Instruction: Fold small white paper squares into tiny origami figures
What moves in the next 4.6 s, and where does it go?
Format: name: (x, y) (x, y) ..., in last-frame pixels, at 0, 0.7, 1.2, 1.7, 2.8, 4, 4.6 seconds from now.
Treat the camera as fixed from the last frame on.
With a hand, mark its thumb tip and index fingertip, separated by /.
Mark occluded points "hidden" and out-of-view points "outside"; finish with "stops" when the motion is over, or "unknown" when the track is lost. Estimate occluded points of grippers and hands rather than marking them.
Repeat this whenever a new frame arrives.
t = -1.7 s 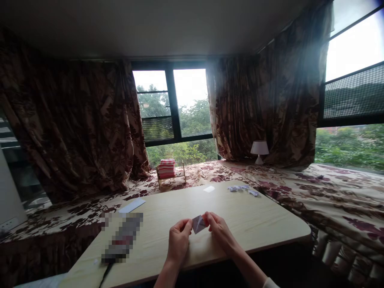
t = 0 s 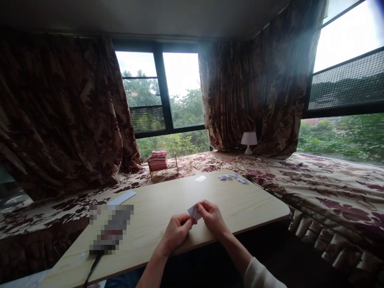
left hand: (196, 218)/(197, 226) (192, 214)/(193, 223) (190, 213)/(190, 218) (189, 212)/(188, 218) (187, 212)/(188, 214) (189, 212)/(190, 218) (190, 213)/(190, 219)
right hand: (196, 203)/(196, 211) (194, 208)/(194, 214) (192, 209)/(192, 214) (198, 200)/(194, 205) (192, 211)/(189, 213) (191, 210)/(193, 219) (193, 206)/(196, 216)

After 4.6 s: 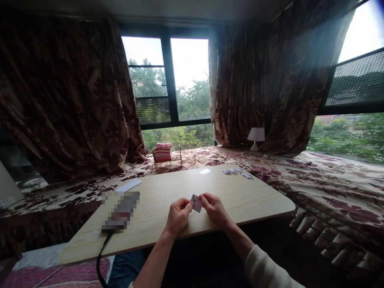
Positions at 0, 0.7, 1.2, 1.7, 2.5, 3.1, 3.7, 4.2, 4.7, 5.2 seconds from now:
folded white origami paper: (196, 202) (195, 210) (193, 208) (196, 201) (197, 206) (197, 203) (193, 200) (195, 203) (196, 204) (198, 202)
right hand: (198, 196)/(200, 205) (194, 203)/(195, 208) (195, 201)/(195, 207) (197, 198)/(198, 205) (203, 193)/(200, 199) (199, 197)/(199, 206) (199, 199)/(196, 196) (197, 201)/(194, 198) (197, 199)/(196, 199) (199, 197)/(198, 201)

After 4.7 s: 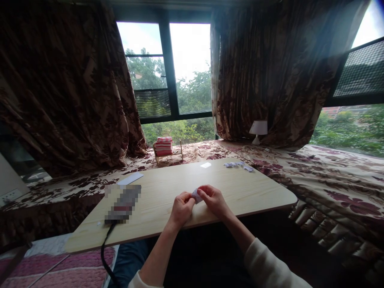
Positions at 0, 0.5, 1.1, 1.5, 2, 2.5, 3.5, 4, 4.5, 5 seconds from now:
left hand: (194, 198)/(197, 203) (195, 199)/(198, 204) (191, 195)/(194, 193) (187, 191)/(191, 197) (190, 192)/(193, 198) (199, 200)/(200, 196) (187, 193)/(189, 192) (190, 194)/(188, 194) (192, 198)/(191, 193) (190, 197)/(190, 192)

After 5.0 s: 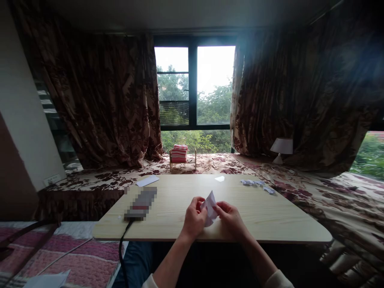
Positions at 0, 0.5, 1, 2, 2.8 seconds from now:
left hand: (206, 206)/(205, 200) (200, 199)/(202, 207) (204, 201)/(204, 207) (204, 200)/(203, 211) (205, 202)/(205, 212)
right hand: (213, 204)/(212, 208) (210, 208)/(212, 214) (210, 208)/(210, 211) (207, 208)/(209, 215) (209, 208)/(212, 214)

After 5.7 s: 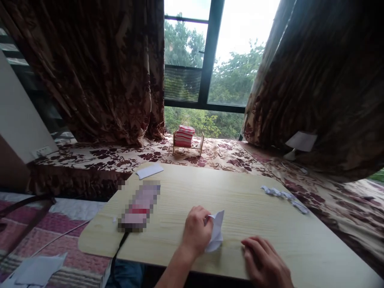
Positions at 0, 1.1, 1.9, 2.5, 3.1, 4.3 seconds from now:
folded white origami paper: (214, 232) (227, 224) (225, 232) (227, 228) (225, 233) (223, 236)
left hand: (209, 221)/(214, 225) (225, 211)/(225, 217) (218, 219)/(219, 221) (237, 240)/(236, 239) (239, 255)/(229, 230) (236, 256)/(226, 230)
right hand: (249, 254)/(246, 248) (233, 214)/(228, 215) (232, 223)/(231, 226) (232, 226)/(233, 230) (229, 228)/(228, 227) (227, 231)/(223, 229)

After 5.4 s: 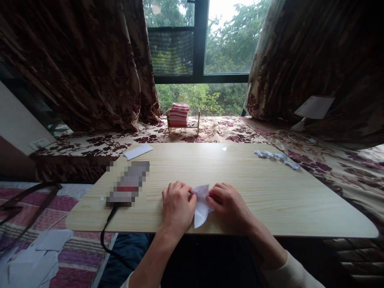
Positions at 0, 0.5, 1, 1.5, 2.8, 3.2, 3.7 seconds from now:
folded white origami paper: (201, 206) (203, 203) (203, 205) (204, 206) (205, 211) stops
left hand: (194, 192)/(194, 192) (195, 191)/(195, 191) (193, 194)/(193, 198) (198, 192)/(198, 198) (200, 200)/(202, 202) (198, 203)/(199, 206) (195, 204)/(199, 205)
right hand: (209, 195)/(212, 202) (210, 194)/(214, 201) (211, 196)/(215, 202) (209, 195)/(210, 200) (208, 198)/(207, 202) (206, 202)/(204, 204) (210, 204)/(203, 205)

